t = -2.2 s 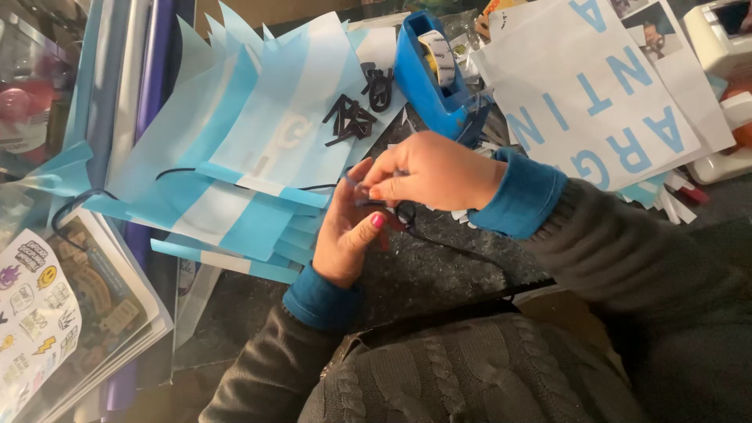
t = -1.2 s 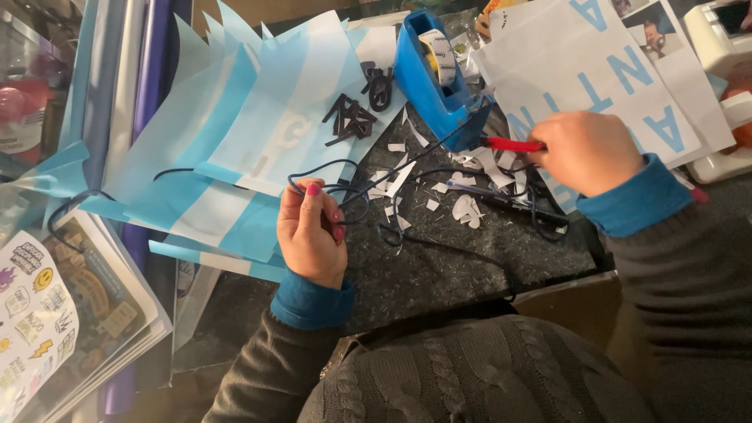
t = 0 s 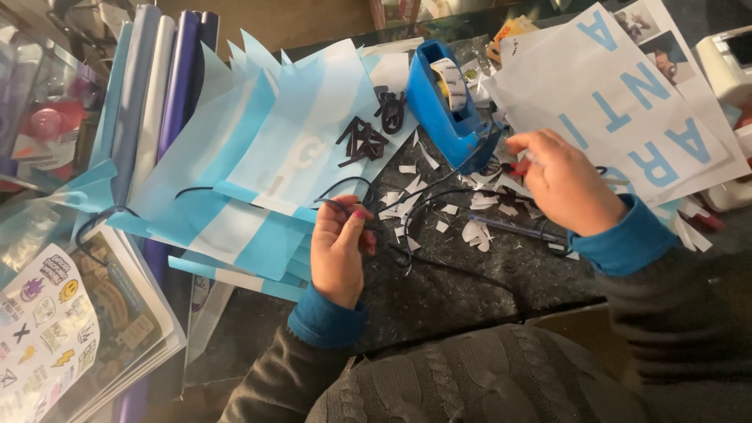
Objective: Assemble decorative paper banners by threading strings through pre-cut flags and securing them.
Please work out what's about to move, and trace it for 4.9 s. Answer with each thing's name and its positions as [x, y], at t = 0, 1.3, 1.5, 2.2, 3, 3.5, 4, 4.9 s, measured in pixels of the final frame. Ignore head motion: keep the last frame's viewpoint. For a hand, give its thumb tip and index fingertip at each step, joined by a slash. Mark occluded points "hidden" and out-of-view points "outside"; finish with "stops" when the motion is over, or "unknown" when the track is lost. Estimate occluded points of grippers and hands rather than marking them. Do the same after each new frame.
dark blue cord: [411, 214] [468, 221] [496, 201] [487, 145] stops
bunch of angular black paper letters: [362, 141] [362, 141] [362, 141] [341, 129] [347, 142] [353, 149] [381, 171] [384, 170]
left hand: [357, 211]/[354, 201] [425, 279]/[432, 256] [430, 289]/[440, 247] [431, 308]/[446, 281] [432, 303]/[446, 281] [435, 308]/[446, 286] [434, 307]/[446, 292] [396, 243]/[394, 225]
right hand: [532, 164]/[516, 143] [670, 11]/[647, 15] [669, 14]/[666, 5] [335, 171]/[336, 162] [417, 187]/[403, 177] [362, 181]/[352, 156] [381, 200]/[389, 163] [389, 186]/[388, 164]

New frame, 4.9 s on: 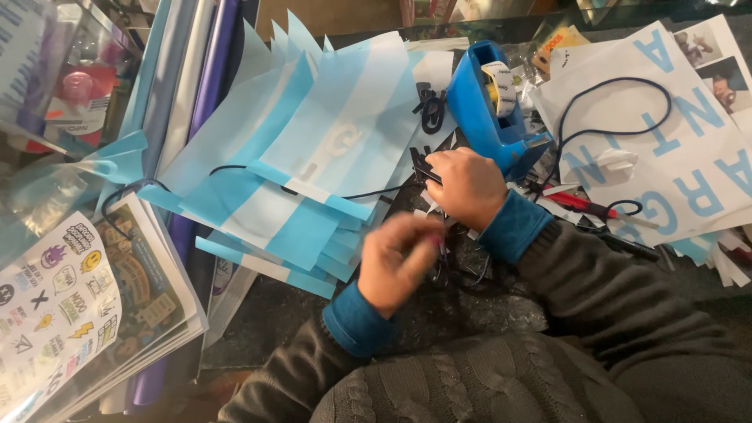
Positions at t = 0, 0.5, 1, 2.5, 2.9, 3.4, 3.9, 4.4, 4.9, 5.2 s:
bunch of angular black paper letters: [424, 167] [424, 175] [418, 175] [404, 198] [400, 206] [385, 203] [383, 201] [387, 202] [395, 211] [396, 214]
bunch of rounded black paper letters: [430, 108] [430, 108] [430, 108] [430, 108] [430, 108] [430, 108] [430, 108] [430, 108] [430, 108] [421, 89]
thin white paper strip: hidden hidden hidden hidden hidden [406, 197] [403, 197] [405, 198] [414, 214] [415, 213]
left hand: [432, 241]/[432, 222] [414, 224]/[404, 190] [405, 216]/[403, 189] [386, 198]/[400, 188] [382, 196]/[400, 186] [390, 201]/[391, 177] [386, 200]/[390, 176] [381, 197]/[392, 176] [398, 209]/[407, 189] [402, 214]/[409, 192]
right hand: [427, 183]/[429, 161] [441, 159]/[439, 153] [423, 185]/[430, 148] [432, 180]/[431, 150] [431, 154]/[427, 140] [459, 167]/[458, 153] [459, 206]/[460, 182] [461, 189]/[465, 184] [429, 219]/[419, 198] [406, 133]/[410, 98]

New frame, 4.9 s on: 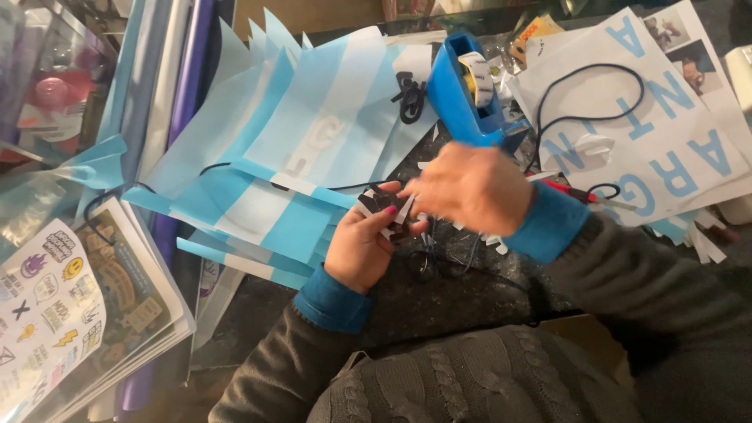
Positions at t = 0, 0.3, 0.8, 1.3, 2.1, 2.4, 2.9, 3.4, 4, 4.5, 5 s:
bunch of angular black paper letters: [385, 207] [387, 210] [368, 202] [357, 195] [358, 196] [355, 196] [355, 195] [346, 196] [347, 193] [368, 195] [372, 194]
bunch of rounded black paper letters: [410, 98] [408, 82] [394, 126] [409, 151] [413, 142] [413, 142] [413, 142] [413, 142] [409, 148] [403, 138] [396, 186]
blue tape dispenser: [469, 94] [469, 94] [469, 94] [469, 94] [525, 60] [559, 25] [457, 60] [459, 59] [450, 65] stops
thin white paper strip: [404, 209] [406, 208] [386, 199] [372, 198] [371, 199] [371, 199] [370, 199] [362, 200] [363, 191] [384, 197] hidden
left hand: [388, 205]/[397, 184] [392, 210]/[399, 188] [375, 205]/[363, 170] [364, 202]/[337, 165] [363, 202]/[337, 166] [364, 203]/[336, 167] [362, 204]/[335, 166] [354, 203]/[326, 166] [354, 195]/[339, 162] [368, 196]/[370, 173] [367, 183]/[376, 162]
right hand: [420, 214]/[409, 193] [394, 127]/[396, 91] [412, 126]/[401, 109] [435, 144]/[420, 122] [570, 79]/[585, 63] [599, 44]/[637, 8] [469, 93]/[501, 65] [453, 106]/[480, 50] [419, 149]/[417, 128] [402, 124]/[403, 129] [401, 162]/[393, 156]

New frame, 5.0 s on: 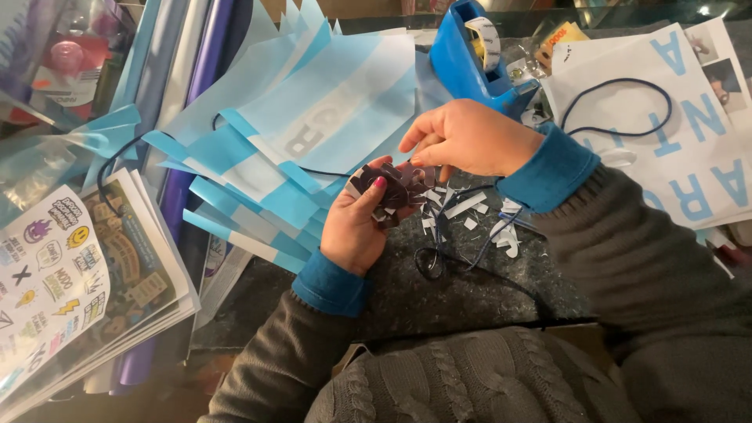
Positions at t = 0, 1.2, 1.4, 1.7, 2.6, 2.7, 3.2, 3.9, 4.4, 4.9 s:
bunch of angular black paper letters: [382, 190] [382, 194] [383, 194] [382, 195] [381, 190] [377, 189] [361, 185] [369, 186] stops
bunch of rounded black paper letters: [407, 183] [410, 137] [413, 135] [388, 161] [388, 187] [386, 187] [369, 183] [376, 184] [380, 185] [383, 186]
blue ballpoint pen: [519, 222] [519, 222] [519, 222] [519, 222] [519, 222] [519, 222] [519, 222] [519, 222] [563, 216] [655, 181]
thin white paper strip: hidden hidden hidden hidden [416, 179] [417, 179] [531, 158] [557, 162] hidden hidden
left hand: [378, 179]/[388, 159] [378, 184]/[388, 159] [377, 183]/[389, 161] [351, 172]/[389, 160] [376, 178]/[387, 165] [373, 177]/[384, 163] [351, 176]/[360, 158] [356, 174]/[368, 158] [364, 177]/[373, 158] [365, 174]/[376, 157]
right hand: [413, 160]/[405, 154] [427, 134]/[421, 136] [430, 124]/[426, 127] [402, 144]/[397, 148] [430, 165]/[428, 169] [435, 162]/[433, 166] [557, 138]/[551, 142] [567, 143]/[564, 138] [545, 229]/[552, 219] [597, 171]/[600, 167]

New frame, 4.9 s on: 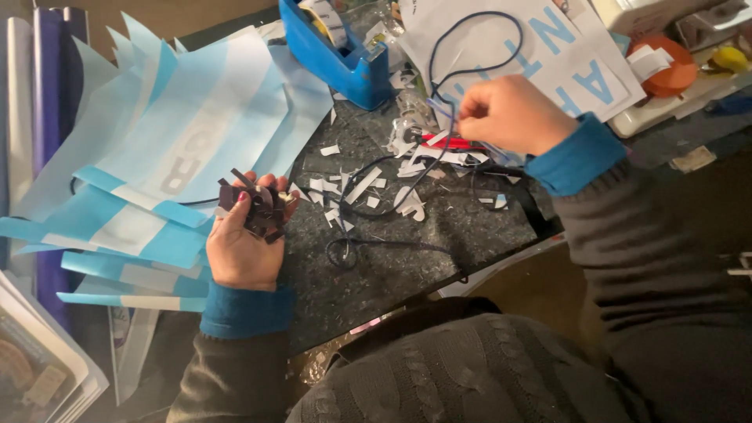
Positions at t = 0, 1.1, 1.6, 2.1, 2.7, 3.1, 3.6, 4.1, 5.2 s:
dark blue cord: [444, 153] [474, 105] [434, 141] [478, 113] [490, 98] [490, 96] [495, 105] [434, 113] [446, 124]
red craft knife: [454, 142] [454, 142] [438, 131] [486, 79] [503, 89] [478, 124] stops
bunch of angular black paper letters: [255, 207] [252, 208] [256, 215] [254, 214] [256, 218] [258, 218] [258, 218] [259, 219] [265, 219]
bunch of rounded black paper letters: [263, 203] [258, 205] [263, 212] [260, 211] [263, 214] [264, 215] [265, 214] [266, 216] [271, 218]
blue ballpoint pen: [472, 130] [515, 41] [432, 135] [496, 68] [521, 34] [527, 21] [503, 68] [406, 72] hidden
left hand: [240, 197]/[248, 175] [237, 198]/[247, 178] [243, 204]/[245, 184] [243, 208]/[242, 188] [245, 210]/[247, 186] [246, 210]/[249, 186] [247, 210]/[248, 190] [248, 212]/[247, 190] [260, 210]/[259, 192]
right hand: [463, 123]/[466, 118] [501, 64]/[515, 58] [447, 139]/[445, 118] [492, 88]/[497, 74] [496, 68]/[501, 68] [499, 54]/[501, 59] [486, 75]/[481, 61] [405, 87]/[407, 65] [498, 57]/[474, 32]

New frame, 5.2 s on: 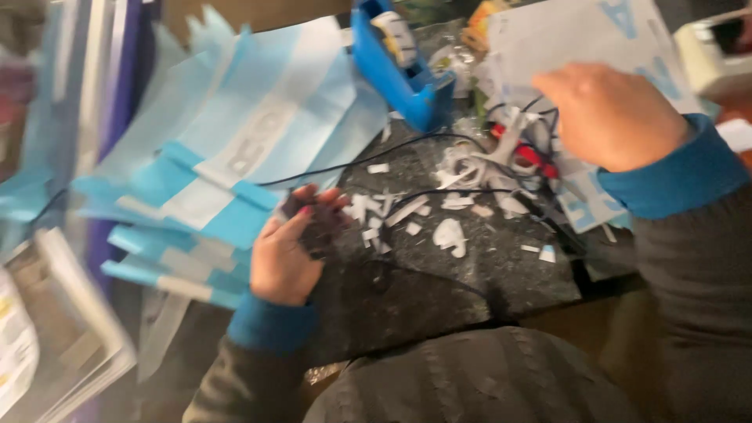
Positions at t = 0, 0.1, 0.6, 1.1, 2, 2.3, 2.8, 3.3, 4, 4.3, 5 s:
dark blue cord: [493, 147] [493, 147] [493, 147] [493, 147] [493, 147] [493, 147] [493, 147] [479, 152] [463, 164] stops
bunch of angular black paper letters: [313, 221] [328, 227] [338, 290] [290, 324] [310, 304] [295, 308] [239, 332] [221, 349] [218, 358] [221, 356] [248, 278]
bunch of rounded black paper letters: [318, 221] [334, 227] [343, 292] [295, 325] [317, 301] [300, 310] [248, 331] [230, 349] [227, 359] [230, 357] [254, 285]
stack of blue and white striped paper flags: [241, 153] [241, 153] [241, 153] [241, 153] [241, 153] [241, 153] [241, 153] [245, 159] [241, 161] [238, 175] [254, 173]
left hand: [308, 211]/[312, 194] [325, 216]/[329, 196] [331, 291]/[342, 267] [281, 320]/[295, 295] [294, 290]/[310, 271] [299, 287]/[315, 269] [234, 323]/[245, 298] [214, 340]/[229, 318] [213, 345]/[226, 326] [218, 345]/[232, 326] [248, 276]/[261, 259]
right hand: [573, 99]/[553, 71] [558, 106]/[535, 81] [538, 118]/[522, 102] [333, 224]/[317, 204] [323, 296]/[306, 281] [319, 323]/[301, 313] [291, 210]/[278, 195] [320, 194]/[311, 186] [284, 215]/[274, 202] [306, 245]/[289, 231] [335, 244]/[307, 219]

